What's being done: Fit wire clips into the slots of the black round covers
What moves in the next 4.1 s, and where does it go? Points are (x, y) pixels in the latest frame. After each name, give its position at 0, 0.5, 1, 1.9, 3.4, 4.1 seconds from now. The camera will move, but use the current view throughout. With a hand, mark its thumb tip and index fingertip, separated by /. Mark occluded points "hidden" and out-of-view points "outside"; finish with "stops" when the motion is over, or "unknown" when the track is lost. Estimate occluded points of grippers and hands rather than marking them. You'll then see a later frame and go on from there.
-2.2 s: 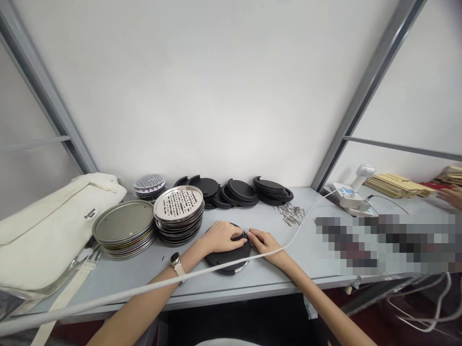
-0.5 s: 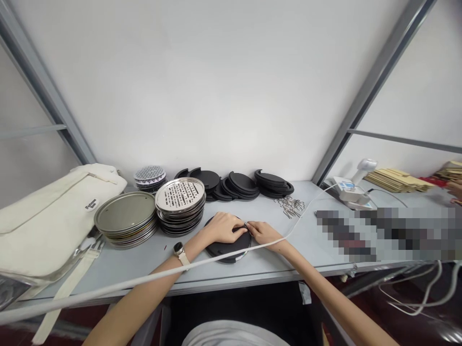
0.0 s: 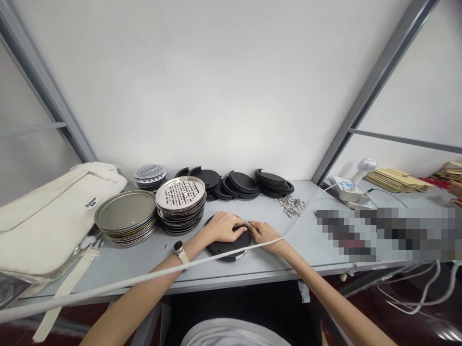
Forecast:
small metal wire clip: (245, 224) (247, 221) (254, 217) (249, 221) stops
right hand: (248, 223)/(248, 235) (249, 224)/(252, 235) (254, 220)/(256, 230) (251, 222)/(256, 231) (250, 224)/(247, 224) (249, 223)/(247, 222)

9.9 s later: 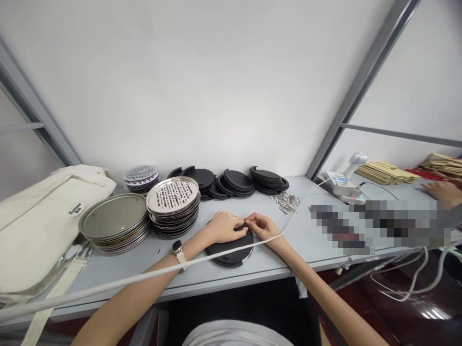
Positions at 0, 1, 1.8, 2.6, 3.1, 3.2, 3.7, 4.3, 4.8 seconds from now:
right hand: (246, 221)/(245, 223) (246, 220)/(249, 223) (247, 221)/(252, 230) (245, 220)/(250, 231) (245, 221)/(247, 231) (245, 221)/(247, 232) (246, 222)/(249, 233) (250, 223)/(253, 233) (250, 224)/(253, 234)

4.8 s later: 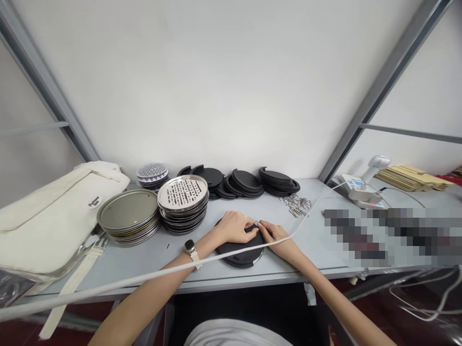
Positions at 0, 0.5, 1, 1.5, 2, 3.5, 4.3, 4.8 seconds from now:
black round cover: (239, 243) (240, 243) (231, 235) (233, 239) stops
small metal wire clip: (256, 223) (257, 224) (275, 223) (259, 216) (250, 220) (249, 223) (250, 224) (250, 221)
left hand: (258, 230)/(247, 233) (258, 231)/(248, 233) (246, 219)/(240, 223) (248, 227)/(241, 230) (251, 230)/(239, 233) (250, 231)/(239, 233) (250, 231)/(238, 233) (251, 230)/(253, 221)
right hand: (258, 225)/(261, 235) (259, 226)/(260, 235) (273, 227)/(281, 240) (260, 216)/(264, 225) (250, 220)/(259, 231) (251, 224)/(256, 235) stops

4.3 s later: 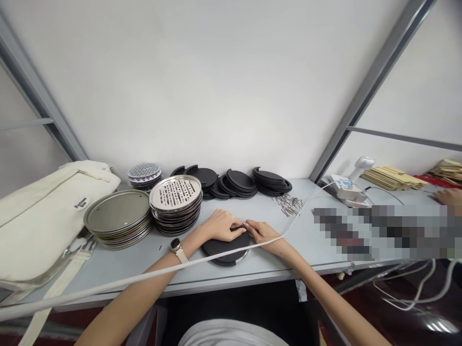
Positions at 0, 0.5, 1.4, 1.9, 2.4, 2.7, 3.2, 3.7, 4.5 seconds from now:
left hand: (244, 230)/(232, 233) (245, 230)/(247, 221) (244, 230)/(253, 213) (244, 230)/(254, 214) (244, 230)/(254, 211) (244, 229)/(255, 214) (244, 229)/(254, 215) (244, 229)/(254, 217) (242, 227)/(253, 212)

